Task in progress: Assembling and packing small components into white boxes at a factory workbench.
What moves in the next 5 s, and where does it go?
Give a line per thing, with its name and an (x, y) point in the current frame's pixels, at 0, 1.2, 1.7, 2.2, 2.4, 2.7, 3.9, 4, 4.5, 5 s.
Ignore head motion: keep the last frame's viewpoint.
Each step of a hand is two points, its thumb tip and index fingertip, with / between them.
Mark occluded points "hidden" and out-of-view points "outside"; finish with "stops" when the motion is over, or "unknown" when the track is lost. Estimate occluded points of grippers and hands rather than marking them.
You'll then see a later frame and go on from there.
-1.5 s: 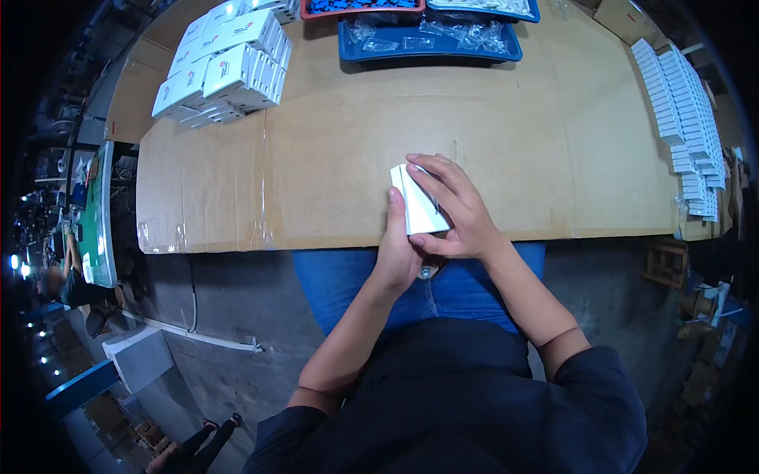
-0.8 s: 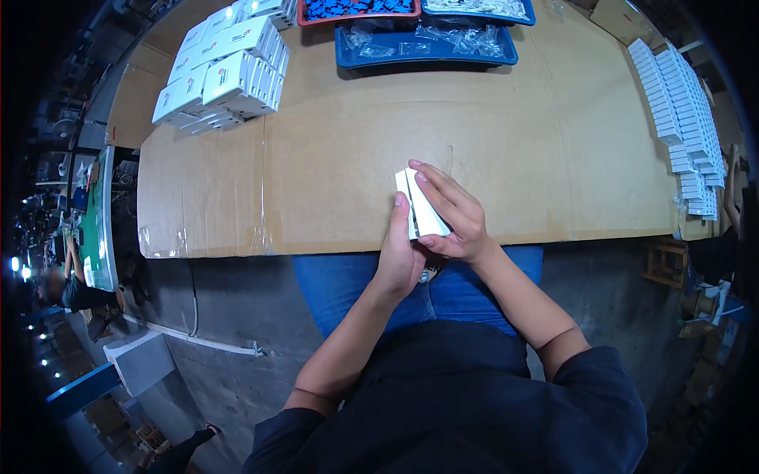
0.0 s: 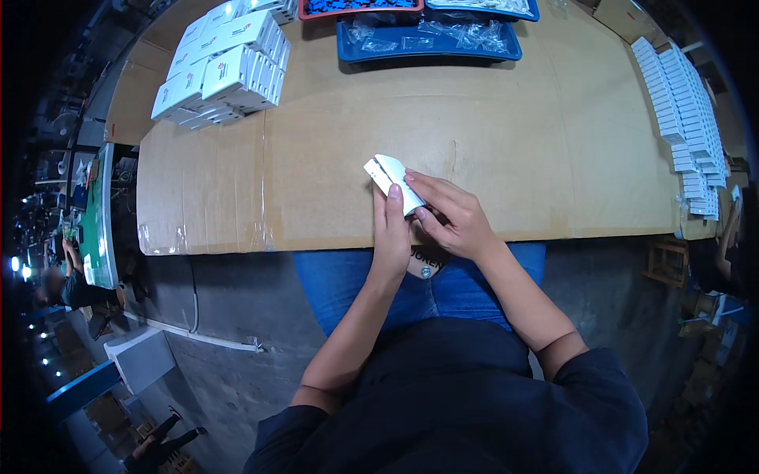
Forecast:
white plastic box base: (384, 185) (375, 188) (409, 183) (384, 186) (383, 188) (383, 196) (394, 208) (395, 211) (388, 181) (400, 205)
white square box lid: (401, 184) (386, 184) (416, 179) (397, 185) (395, 189) (400, 192) (406, 205) (408, 209) (401, 180) (420, 206)
left hand: (383, 187)/(401, 173) (373, 187)/(382, 174) (422, 215)/(391, 150) (366, 192)/(374, 151) (368, 202)/(376, 152) (369, 205)/(377, 154) (383, 235)/(387, 168) (380, 234)/(387, 169) (402, 219)/(375, 150) (381, 181)/(429, 174)
right hand: (421, 212)/(410, 179) (411, 209)/(399, 182) (424, 188)/(410, 183) (400, 217)/(401, 176) (402, 220)/(401, 179) (412, 218)/(406, 181) (399, 215)/(397, 181) (402, 215)/(400, 179) (418, 193)/(405, 168) (408, 244)/(405, 184)

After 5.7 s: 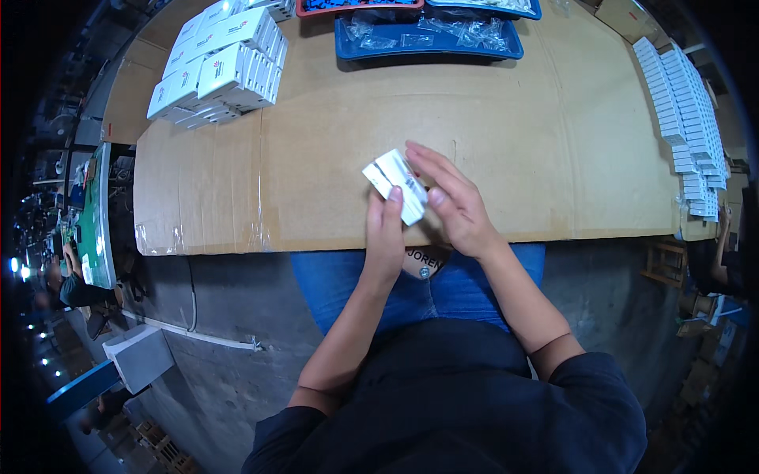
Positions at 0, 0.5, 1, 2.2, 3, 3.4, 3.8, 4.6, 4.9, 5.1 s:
white plastic box base: (384, 187) (385, 179) (381, 181) (388, 189) (380, 199) (379, 208) (389, 194) (374, 196) (382, 210) (393, 208)
white square box lid: (403, 184) (403, 182) (396, 182) (402, 196) (395, 201) (393, 207) (404, 198) (395, 197) (405, 214) (410, 212)
left hand: (384, 185)/(401, 171) (391, 182)/(403, 168) (381, 180)/(409, 185) (386, 194)/(378, 153) (366, 213)/(379, 164) (367, 219)/(377, 168) (366, 196)/(381, 154) (369, 200)/(369, 154) (361, 231)/(386, 166) (388, 244)/(368, 159)
right hand: (426, 194)/(412, 156) (417, 209)/(413, 170) (413, 208)/(407, 179) (403, 221)/(403, 180) (404, 234)/(402, 193) (403, 236)/(401, 197) (400, 232)/(407, 185) (423, 203)/(411, 168) (433, 186)/(399, 194) (428, 182)/(398, 190)

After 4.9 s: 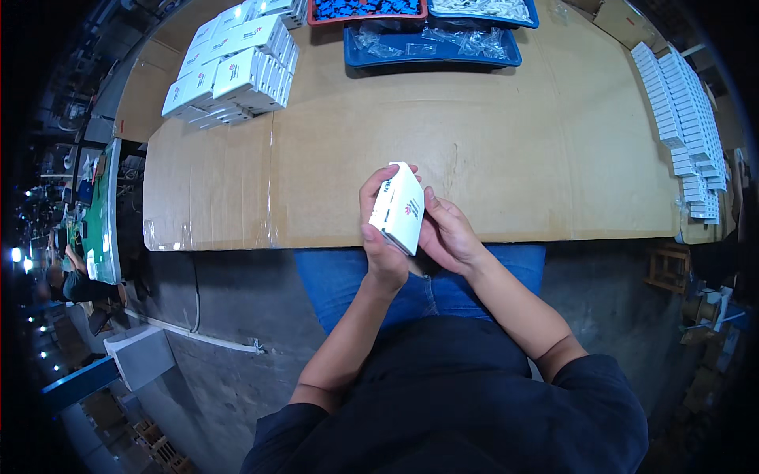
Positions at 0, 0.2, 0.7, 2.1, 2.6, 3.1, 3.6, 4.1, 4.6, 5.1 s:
white plastic box base: (384, 206) (395, 207) (403, 211) (406, 212) (409, 215) (387, 196) (390, 189) (388, 193) (404, 191) (391, 191)
white square box lid: (406, 210) (411, 211) (411, 208) (426, 214) (429, 216) (407, 197) (404, 189) (399, 190) (413, 187) (404, 195)
left hand: (364, 224)/(388, 166) (389, 234)/(372, 160) (422, 226)/(393, 172) (390, 186)/(434, 182) (394, 191)/(435, 185) (386, 186)/(390, 167) (394, 185)/(405, 178) (381, 188)/(403, 187) (426, 223)/(385, 152) (371, 192)/(382, 157)
right hand: (433, 187)/(401, 195) (428, 184)/(400, 191) (408, 209)/(404, 185) (411, 254)/(412, 180) (411, 258)/(416, 181) (432, 208)/(419, 173) (421, 216)/(415, 186) (417, 220)/(410, 192) (417, 202)/(411, 186) (405, 225)/(408, 187)

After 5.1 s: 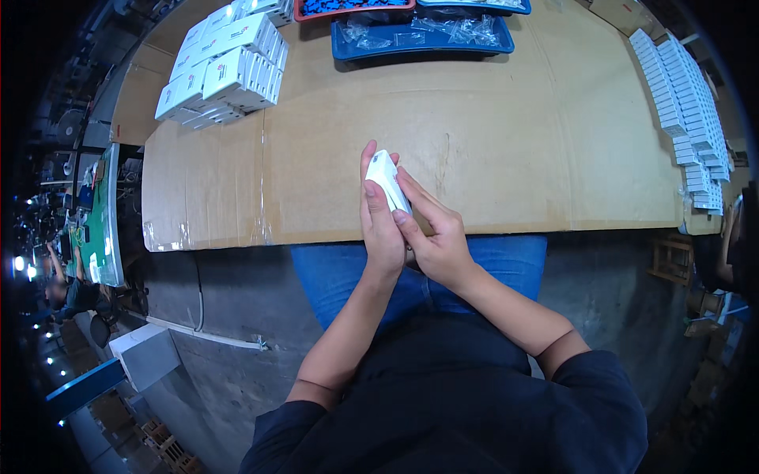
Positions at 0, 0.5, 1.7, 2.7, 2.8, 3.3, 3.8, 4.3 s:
white plastic box base: (381, 181) (383, 190) (385, 195) (389, 203) (389, 204) (395, 207) (372, 179) (383, 178)
white square box lid: (394, 185) (397, 191) (393, 193) (407, 202) (409, 202) (417, 206) (392, 180) (398, 179)
left hand: (358, 183)/(372, 147) (367, 201)/(379, 153) (387, 221)/(376, 166) (362, 182)/(405, 166) (366, 182)/(411, 168) (375, 186)/(424, 177) (372, 179)/(387, 160) (386, 177)/(404, 169)
right hand: (396, 216)/(398, 177) (406, 223)/(403, 185) (389, 213)/(389, 175) (403, 239)/(399, 174) (404, 238)/(398, 175) (406, 244)/(407, 179) (424, 200)/(412, 163) (413, 204)/(407, 172)

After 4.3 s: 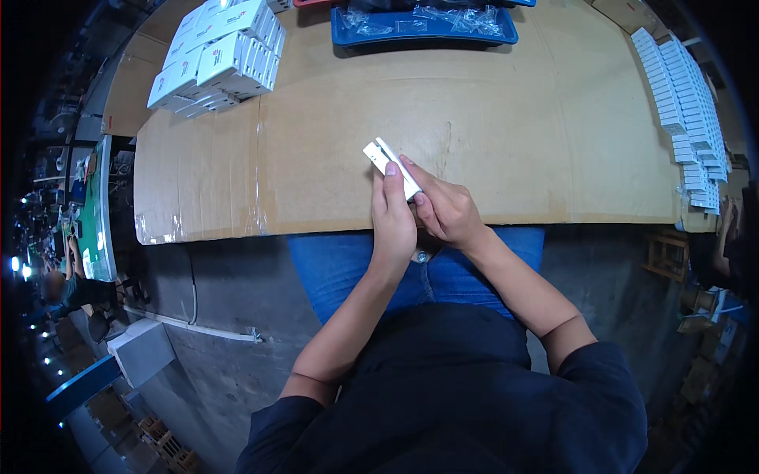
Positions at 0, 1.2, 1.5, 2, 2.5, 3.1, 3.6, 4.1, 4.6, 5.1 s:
white plastic box base: (384, 167) (390, 155) (389, 155) (379, 171) (396, 175) (387, 177) (399, 209) (417, 200) (366, 164) (376, 123)
white square box lid: (400, 168) (406, 159) (403, 158) (396, 167) (404, 171) (399, 177) (418, 207) (434, 168) (475, 152) (462, 126)
left hand: (387, 166)/(405, 158) (390, 151)/(386, 124) (378, 160)/(386, 126) (369, 171)/(374, 130) (419, 192)/(377, 136) (383, 197)/(378, 144) (367, 170)/(429, 168) (376, 166)/(432, 167) (345, 176)/(344, 150) (397, 174)/(390, 142)
right hand: (415, 193)/(409, 161) (410, 185)/(409, 149) (408, 194)/(408, 155) (405, 198)/(400, 161) (407, 176)/(399, 164) (401, 189)/(397, 163) (404, 245)/(393, 178) (449, 195)/(429, 138) (473, 180)/(482, 166) (459, 156)/(462, 140)

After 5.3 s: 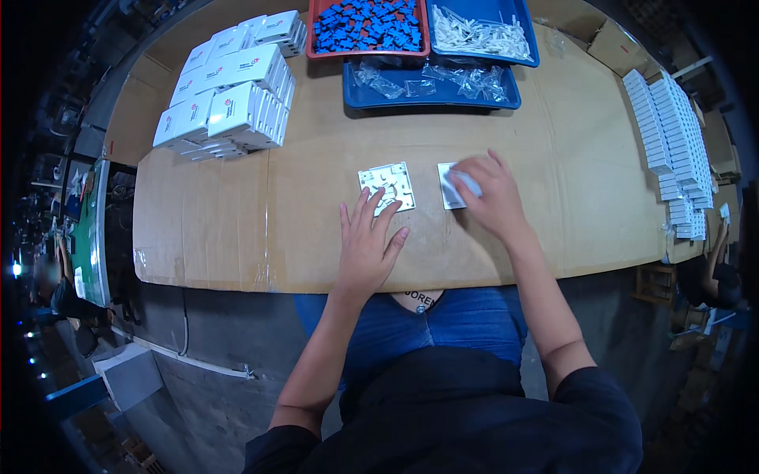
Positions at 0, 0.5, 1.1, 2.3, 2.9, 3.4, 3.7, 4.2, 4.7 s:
small clear plastic bag: hidden (385, 81) (403, 138) (405, 238) (408, 247) (407, 249) (407, 251) (410, 264) (428, 278)
left hand: (405, 230)/(397, 204) (401, 261)/(395, 231) (375, 219)/(372, 198) (401, 226)/(404, 226) (428, 259)/(414, 229) (427, 258)/(413, 232) (427, 258)/(417, 234) (402, 242)/(425, 242) (421, 247)/(444, 259)
right hand: (458, 178)/(459, 171) (404, 92)/(392, 84) (422, 144)/(417, 140) (423, 238)/(421, 236) (422, 235)/(419, 237) (426, 237)/(427, 241) (426, 237)/(428, 242) (430, 231)/(411, 233) (436, 242)/(410, 253)

